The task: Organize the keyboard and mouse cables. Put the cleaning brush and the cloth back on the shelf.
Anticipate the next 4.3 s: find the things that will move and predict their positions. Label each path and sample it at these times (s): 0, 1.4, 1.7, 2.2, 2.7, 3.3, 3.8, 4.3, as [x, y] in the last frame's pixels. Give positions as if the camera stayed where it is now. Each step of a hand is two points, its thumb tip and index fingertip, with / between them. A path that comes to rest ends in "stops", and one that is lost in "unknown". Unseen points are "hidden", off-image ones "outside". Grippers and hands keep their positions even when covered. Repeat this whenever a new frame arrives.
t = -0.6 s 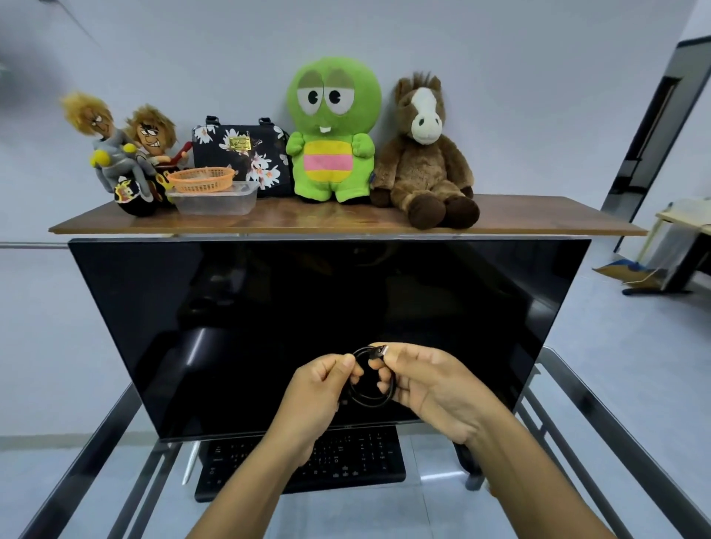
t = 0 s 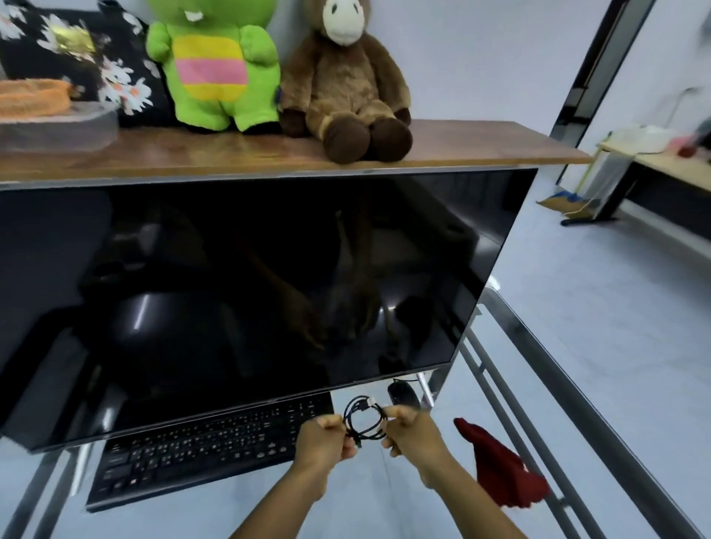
cleaning brush with yellow handle: hidden [459, 470] [452, 479] [461, 410] [563, 235] [447, 106] [433, 145] [433, 149]
dark red cloth: [500, 467] [505, 459] [506, 453] [540, 380] [704, 199] [573, 79] [513, 131] [503, 132]
left hand: [339, 430]/[351, 431] [445, 431]/[428, 449] [451, 440]/[445, 449] [469, 374]/[459, 391] [582, 181]/[549, 208] [461, 76]/[441, 98] [440, 125]/[422, 131] [437, 130]/[430, 142]
right hand: [388, 425]/[376, 421] [497, 442]/[502, 434] [501, 440]/[505, 442] [538, 364]/[529, 358] [630, 151]/[615, 151] [522, 34]/[511, 40] [484, 120]/[478, 110] [451, 138]/[443, 130]

